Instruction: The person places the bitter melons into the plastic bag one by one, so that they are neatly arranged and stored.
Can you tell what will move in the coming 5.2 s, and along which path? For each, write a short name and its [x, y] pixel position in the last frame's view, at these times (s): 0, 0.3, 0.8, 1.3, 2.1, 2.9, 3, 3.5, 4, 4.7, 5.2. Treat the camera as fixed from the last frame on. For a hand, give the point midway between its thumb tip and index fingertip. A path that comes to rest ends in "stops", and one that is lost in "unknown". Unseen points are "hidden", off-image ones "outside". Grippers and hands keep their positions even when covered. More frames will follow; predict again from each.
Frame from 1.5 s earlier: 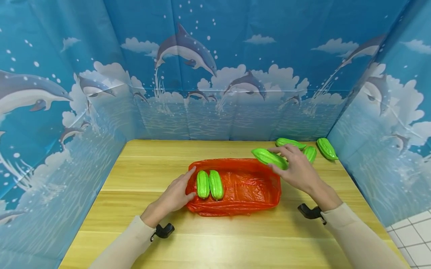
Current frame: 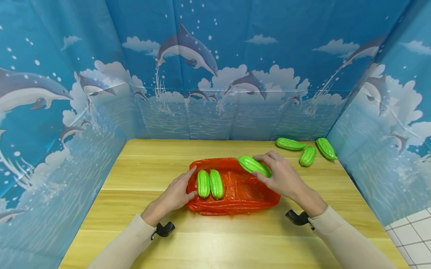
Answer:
green bitter melon: [255, 167] [252, 167] [249, 169] [244, 170] [236, 171] [232, 175] [232, 176] [231, 179] [228, 183] stops
right hand: [260, 166] [257, 167] [255, 169] [251, 169] [242, 168] [237, 171] [236, 172] [235, 173] [234, 179] [238, 177] [243, 170]

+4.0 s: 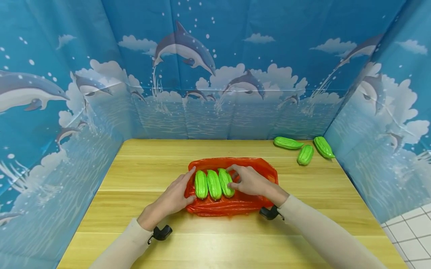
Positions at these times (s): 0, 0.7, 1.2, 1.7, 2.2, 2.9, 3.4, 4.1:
right hand: [233, 179] [236, 177] [241, 170] [255, 157] [277, 145] [298, 145] [306, 145] [308, 148]

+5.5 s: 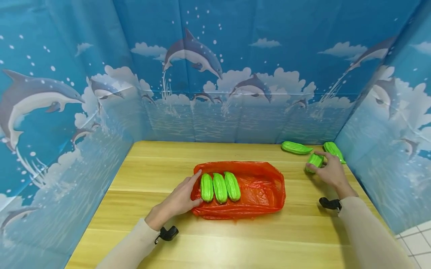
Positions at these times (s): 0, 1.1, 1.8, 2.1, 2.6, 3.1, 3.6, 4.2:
green bitter melon: [314, 162] [307, 162] [289, 166] [280, 165] [260, 176] [251, 184] [247, 185] [246, 188]
right hand: [319, 157] [312, 154] [294, 158] [285, 157] [264, 169] [253, 177] [250, 180] [250, 184]

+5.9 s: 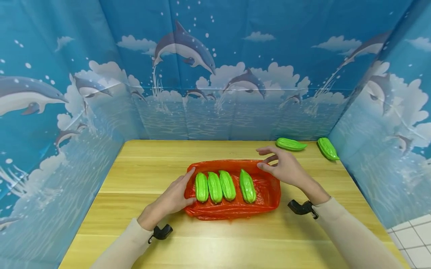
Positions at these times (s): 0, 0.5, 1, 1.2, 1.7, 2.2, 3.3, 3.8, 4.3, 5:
green bitter melon: [290, 144] [290, 144] [290, 144] [290, 144] [288, 144] [288, 145] [289, 154] stops
right hand: [264, 158] [277, 149] [287, 144] [289, 143] [292, 144] [293, 145] [290, 152] stops

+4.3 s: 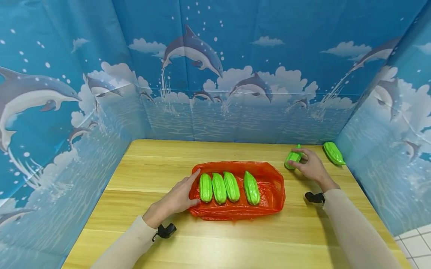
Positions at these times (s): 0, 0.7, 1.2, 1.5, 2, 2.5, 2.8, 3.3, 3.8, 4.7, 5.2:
green bitter melon: [293, 158] [294, 158] [294, 157] [293, 156] [291, 155] [289, 153] [287, 153] [286, 152] [284, 152] [278, 155] [268, 161]
right hand: [296, 155] [297, 156] [298, 155] [296, 155] [294, 155] [291, 155] [290, 155] [289, 155] [287, 154] [281, 159] [270, 165]

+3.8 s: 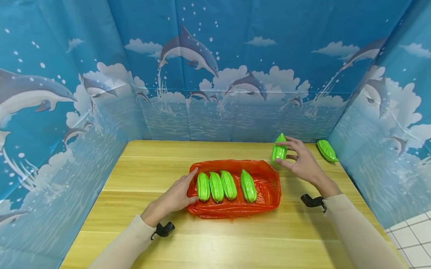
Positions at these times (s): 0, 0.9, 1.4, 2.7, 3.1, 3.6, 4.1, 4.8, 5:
green bitter melon: [279, 149] [273, 153] [264, 158] [232, 180] [226, 180] [228, 181] [225, 183] stops
right hand: [282, 152] [276, 156] [266, 163] [233, 183] [228, 185] [228, 184] [227, 183] [235, 177] [240, 173]

